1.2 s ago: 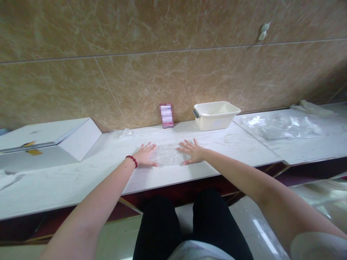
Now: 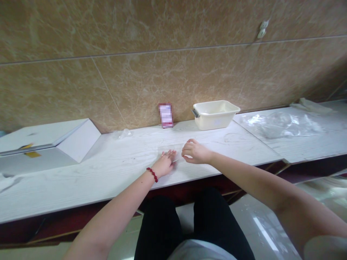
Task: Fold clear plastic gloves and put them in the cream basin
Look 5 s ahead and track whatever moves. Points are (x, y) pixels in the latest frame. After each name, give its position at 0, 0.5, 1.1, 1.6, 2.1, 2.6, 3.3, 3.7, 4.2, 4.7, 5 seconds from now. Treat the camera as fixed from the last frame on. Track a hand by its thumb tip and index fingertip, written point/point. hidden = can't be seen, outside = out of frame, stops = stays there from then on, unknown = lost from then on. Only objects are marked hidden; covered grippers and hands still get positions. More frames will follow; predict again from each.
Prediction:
clear plastic glove: (178, 155) (174, 143) (168, 143) (168, 143) (169, 142) stops
left hand: (177, 164)/(178, 153) (166, 139)/(173, 138) (161, 141)/(164, 136) (162, 142)/(164, 136) (162, 142)/(163, 139) (160, 139)/(162, 134) (162, 142)/(164, 137) stops
right hand: (185, 157)/(183, 157) (190, 129)/(179, 136) (174, 140)/(172, 140) (175, 137)/(173, 135) (176, 136)/(177, 137) (177, 134)/(178, 135) (177, 135)/(178, 136) (178, 136)/(178, 136) (180, 131)/(176, 130) (177, 122)/(170, 112) (175, 120)/(170, 111)

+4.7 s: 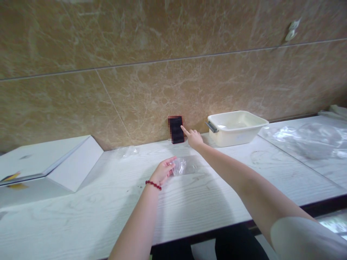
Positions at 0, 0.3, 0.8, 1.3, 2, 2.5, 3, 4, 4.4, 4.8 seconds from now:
right hand: (190, 137)/(183, 127) (188, 135)/(182, 125) (189, 135)/(183, 124) (196, 140)/(192, 134) (199, 156)/(197, 157) (191, 162)/(191, 162) (190, 160)/(192, 161) (201, 150)/(198, 148) (192, 157)/(190, 156) (191, 163)/(190, 163)

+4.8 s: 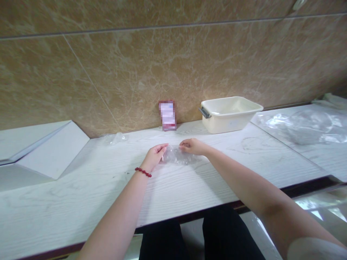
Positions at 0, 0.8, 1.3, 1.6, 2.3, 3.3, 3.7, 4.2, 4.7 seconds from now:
left hand: (167, 149)/(169, 145) (168, 150)/(170, 147) (180, 168)/(182, 155) (178, 161)/(179, 161) (172, 150)/(173, 152) (173, 154)/(177, 150) (174, 152)/(178, 151) (180, 165)/(182, 152) (180, 163)/(184, 159)
right hand: (180, 148)/(179, 149) (181, 148)/(180, 150) (180, 148)/(181, 149) (181, 145)/(182, 147) (187, 164)/(187, 160) (187, 161)/(187, 161) (186, 161)/(187, 160) (189, 152)/(189, 152) (192, 154)/(189, 156)

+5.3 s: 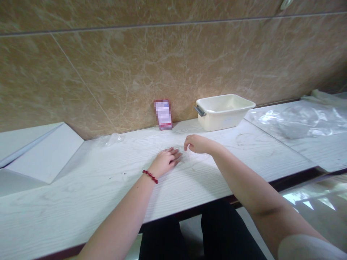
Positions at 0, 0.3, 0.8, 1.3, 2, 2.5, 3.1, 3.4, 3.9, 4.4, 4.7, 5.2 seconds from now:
clear plastic glove: (179, 155) (178, 153) (177, 154) (175, 156) (173, 155) (171, 155) (182, 154) (178, 154) (173, 155) stops
left hand: (179, 161)/(183, 155) (179, 161)/(182, 156) (177, 157)/(181, 153) (175, 160)/(174, 149) (174, 161)/(171, 149) (165, 159)/(164, 149) (184, 150)/(182, 144) (176, 154)/(175, 146) (163, 153)/(163, 150) (162, 152)/(161, 153) stops
right hand: (190, 146)/(185, 151) (180, 147)/(175, 146) (177, 146)/(174, 147) (176, 153)/(173, 146) (177, 153)/(176, 144) (179, 154)/(179, 143) (184, 155)/(180, 145) (182, 154)/(180, 144) unknown

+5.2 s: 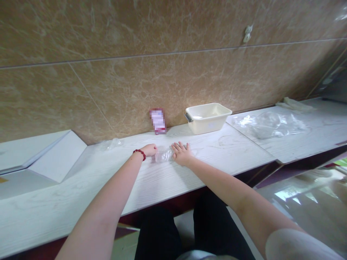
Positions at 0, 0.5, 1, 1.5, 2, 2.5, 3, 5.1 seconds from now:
clear plastic glove: (165, 154) (168, 149) (171, 152) (173, 154) (176, 146) (182, 146) (182, 145) hidden
left hand: (157, 151)/(157, 153) (158, 141)/(159, 139) (166, 140)/(169, 138) (169, 136)/(172, 130) (173, 143)/(170, 135) (180, 145)/(182, 143) (179, 145)/(182, 144) (177, 143)/(179, 142)

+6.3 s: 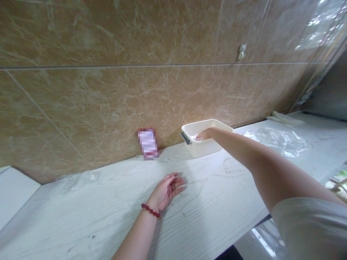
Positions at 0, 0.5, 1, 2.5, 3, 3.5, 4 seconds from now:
clear plastic glove: (80, 180) (80, 180) (80, 180) (80, 180) (80, 180) (86, 185) (80, 188)
left hand: (174, 176)/(177, 174) (174, 177)/(177, 174) (174, 177)/(177, 175) (173, 177)/(173, 175) (99, 181)/(92, 172) (80, 185)/(83, 184) (74, 176)/(75, 183)

